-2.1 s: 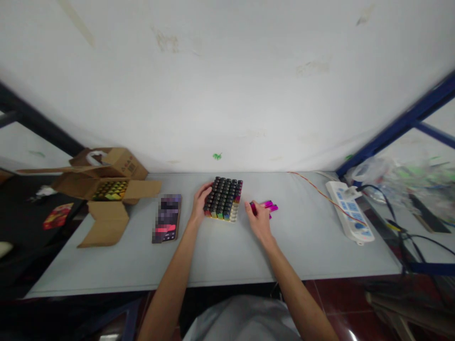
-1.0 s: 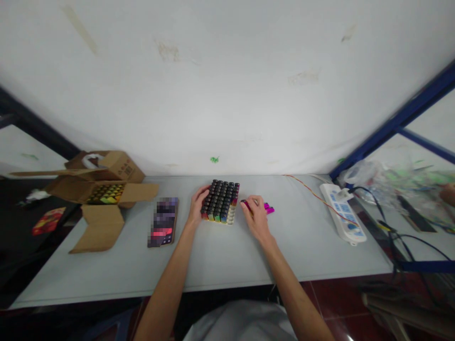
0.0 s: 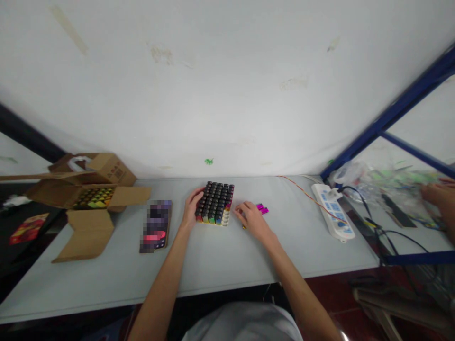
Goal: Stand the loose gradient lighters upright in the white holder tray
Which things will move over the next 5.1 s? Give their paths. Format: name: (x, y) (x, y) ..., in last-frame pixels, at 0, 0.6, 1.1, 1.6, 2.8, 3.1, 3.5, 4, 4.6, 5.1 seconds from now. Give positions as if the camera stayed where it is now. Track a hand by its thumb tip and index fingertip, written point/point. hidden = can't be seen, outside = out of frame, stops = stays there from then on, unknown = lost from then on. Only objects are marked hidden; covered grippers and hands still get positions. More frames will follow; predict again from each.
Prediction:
purple-gold gradient lighter: (257, 207) (255, 208) (257, 198) (248, 201) hidden (248, 211) (246, 207) (238, 208) (231, 210) hidden
right hand: (236, 211)/(236, 212) (255, 209)/(258, 208) (261, 196)/(262, 197) (244, 202)/(243, 206) unknown

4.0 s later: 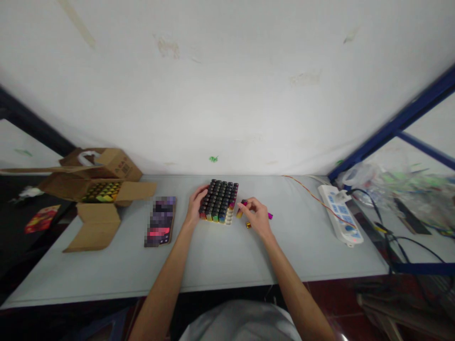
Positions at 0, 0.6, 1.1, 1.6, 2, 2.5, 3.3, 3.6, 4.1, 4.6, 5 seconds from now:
purple-gold gradient lighter: (269, 216) (269, 216) (269, 216) (265, 207) (263, 197) (254, 202) (256, 205) (256, 205) (256, 206) (247, 206) (235, 210)
right hand: (239, 205)/(244, 209) (231, 211)/(231, 210) (242, 212)/(241, 210) (264, 207)/(265, 208) (261, 195)/(260, 198) (245, 200)/(247, 210) (247, 204)/(251, 214) (245, 201)/(251, 214) (245, 203)/(250, 214) (242, 205)/(243, 213) (234, 213)/(237, 219)

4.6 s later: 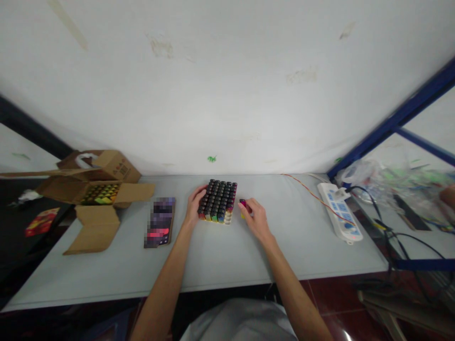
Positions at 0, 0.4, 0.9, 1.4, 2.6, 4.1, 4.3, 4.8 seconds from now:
purple-gold gradient lighter: (244, 207) (233, 211) (231, 212) hidden hidden hidden hidden hidden
purple-gold gradient lighter: (251, 223) (251, 223) (251, 223) (251, 223) (258, 221) (243, 202) (244, 198) (248, 191)
right hand: (240, 205)/(242, 212) (233, 212)/(236, 218) (229, 215)/(230, 214) (247, 216)/(247, 213) (264, 222)/(262, 213) (243, 193)/(236, 189) (243, 192)/(237, 188) (246, 188)/(241, 186)

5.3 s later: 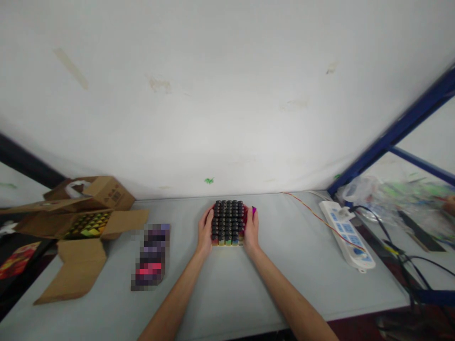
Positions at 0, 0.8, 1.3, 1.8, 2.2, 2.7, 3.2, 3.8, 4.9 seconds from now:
purple-gold gradient lighter: (253, 211) (253, 214) (269, 215) (255, 212) (253, 215) (262, 224) (259, 237) stops
right hand: (250, 208)/(243, 205) (250, 208)/(243, 207) (265, 212)/(262, 217) (252, 208)/(247, 205) (250, 213)/(243, 208) (257, 220)/(256, 229) (252, 232)/(254, 243) stops

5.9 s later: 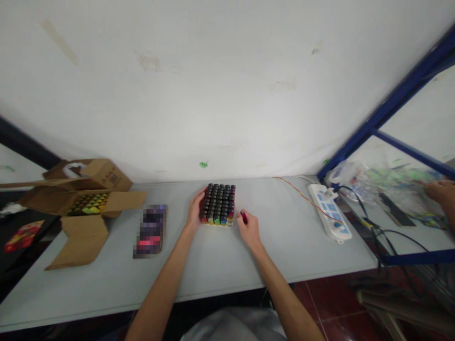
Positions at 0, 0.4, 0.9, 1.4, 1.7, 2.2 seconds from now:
left hand: (207, 193)/(209, 189) (207, 194)/(209, 189) (207, 194)/(209, 189) (207, 194)/(210, 189) (195, 199)/(194, 190) (182, 212)/(174, 202)

